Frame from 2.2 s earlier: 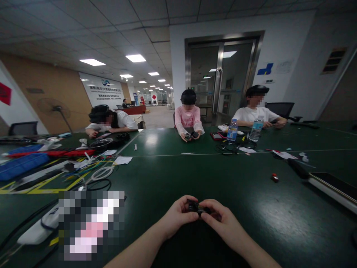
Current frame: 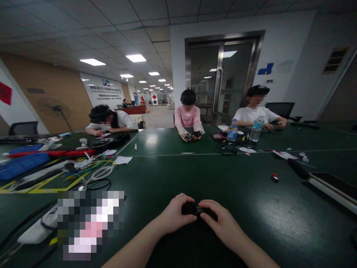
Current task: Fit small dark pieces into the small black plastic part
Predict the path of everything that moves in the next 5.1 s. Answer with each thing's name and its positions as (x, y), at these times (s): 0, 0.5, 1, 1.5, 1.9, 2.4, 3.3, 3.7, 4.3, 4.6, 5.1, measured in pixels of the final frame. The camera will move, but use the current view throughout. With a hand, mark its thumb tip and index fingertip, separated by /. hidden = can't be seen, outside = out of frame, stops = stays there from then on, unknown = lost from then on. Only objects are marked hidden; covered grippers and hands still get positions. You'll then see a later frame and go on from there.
small dark piece: (199, 209) (198, 209) (208, 197) (220, 191) (220, 191) (213, 194) (198, 208) (198, 207) (198, 205) (196, 207) (196, 208)
left hand: (195, 219)/(196, 204) (192, 215)/(195, 202) (192, 216)/(196, 203) (192, 212)/(195, 200) (192, 213)/(194, 198) (193, 215)/(195, 201) (193, 215)/(195, 202) (191, 212)/(195, 201) (194, 215)/(193, 195) (195, 216)/(197, 204) (195, 216)/(197, 205)
right hand: (202, 215)/(197, 207) (202, 213)/(196, 207) (210, 200)/(207, 193) (222, 192)/(219, 185) (223, 192)/(220, 185) (215, 197)/(212, 188) (202, 213)/(195, 206) (206, 214)/(200, 197) (204, 210)/(199, 201) (203, 212)/(197, 208) (203, 213)/(196, 207)

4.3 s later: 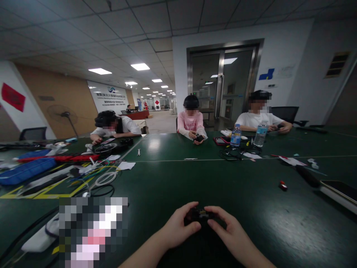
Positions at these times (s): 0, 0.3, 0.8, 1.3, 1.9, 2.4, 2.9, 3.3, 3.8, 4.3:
left hand: (199, 226)/(198, 203) (200, 227)/(201, 213) (200, 226)/(202, 214) (201, 227)/(202, 216) (201, 235)/(201, 216) stops
right hand: (210, 220)/(203, 210) (208, 222)/(201, 217) (209, 223)/(201, 216) (208, 223)/(202, 211) (207, 226)/(200, 218) (206, 227)/(200, 219) (206, 227)/(200, 217) (206, 224)/(201, 215) (206, 226)/(200, 216) (206, 228)/(201, 217)

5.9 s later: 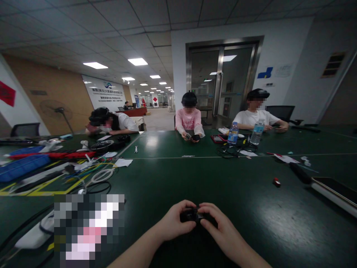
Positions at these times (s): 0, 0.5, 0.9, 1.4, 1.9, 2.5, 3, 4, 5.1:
small dark piece: (199, 215) (215, 196) (221, 193) (201, 211) (199, 214) (199, 213) (197, 212) (200, 216) (199, 216)
right hand: (202, 220)/(197, 214) (217, 198)/(215, 192) (225, 194)/(221, 188) (203, 216)/(198, 207) (204, 224)/(196, 208) (204, 219)/(199, 206) (204, 219)/(197, 212) (201, 222)/(196, 212) (202, 223)/(196, 213)

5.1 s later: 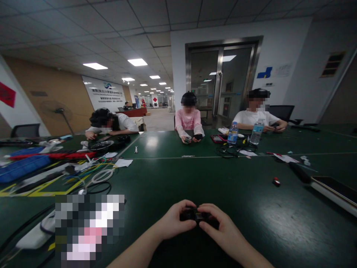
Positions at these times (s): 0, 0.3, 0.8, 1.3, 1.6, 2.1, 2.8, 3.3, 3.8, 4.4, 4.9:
small dark piece: (199, 216) (199, 217) (199, 216) (198, 217) (198, 217) (199, 217) (213, 196) (220, 191) (224, 191) (220, 193) (208, 201)
right hand: (201, 222)/(196, 212) (202, 223)/(196, 213) (202, 222)/(197, 216) (201, 223)/(197, 217) (201, 224)/(196, 216) (201, 222)/(196, 215) (215, 201)/(213, 193) (225, 195)/(222, 188) (227, 193)/(226, 187) (224, 194)/(221, 190) (211, 204)/(209, 196)

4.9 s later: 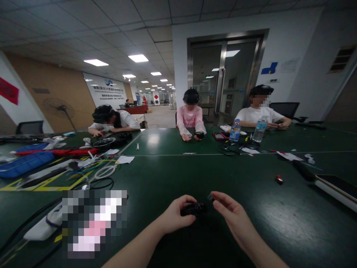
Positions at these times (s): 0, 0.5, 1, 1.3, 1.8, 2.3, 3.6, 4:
small dark piece: (210, 197) (200, 212) stops
right hand: (213, 201)/(211, 193) (203, 219)/(198, 210) (204, 220)/(198, 208) (205, 219)/(199, 214) (206, 221)/(199, 209) (205, 219)/(199, 208) (203, 219)/(198, 208) (203, 221)/(198, 211)

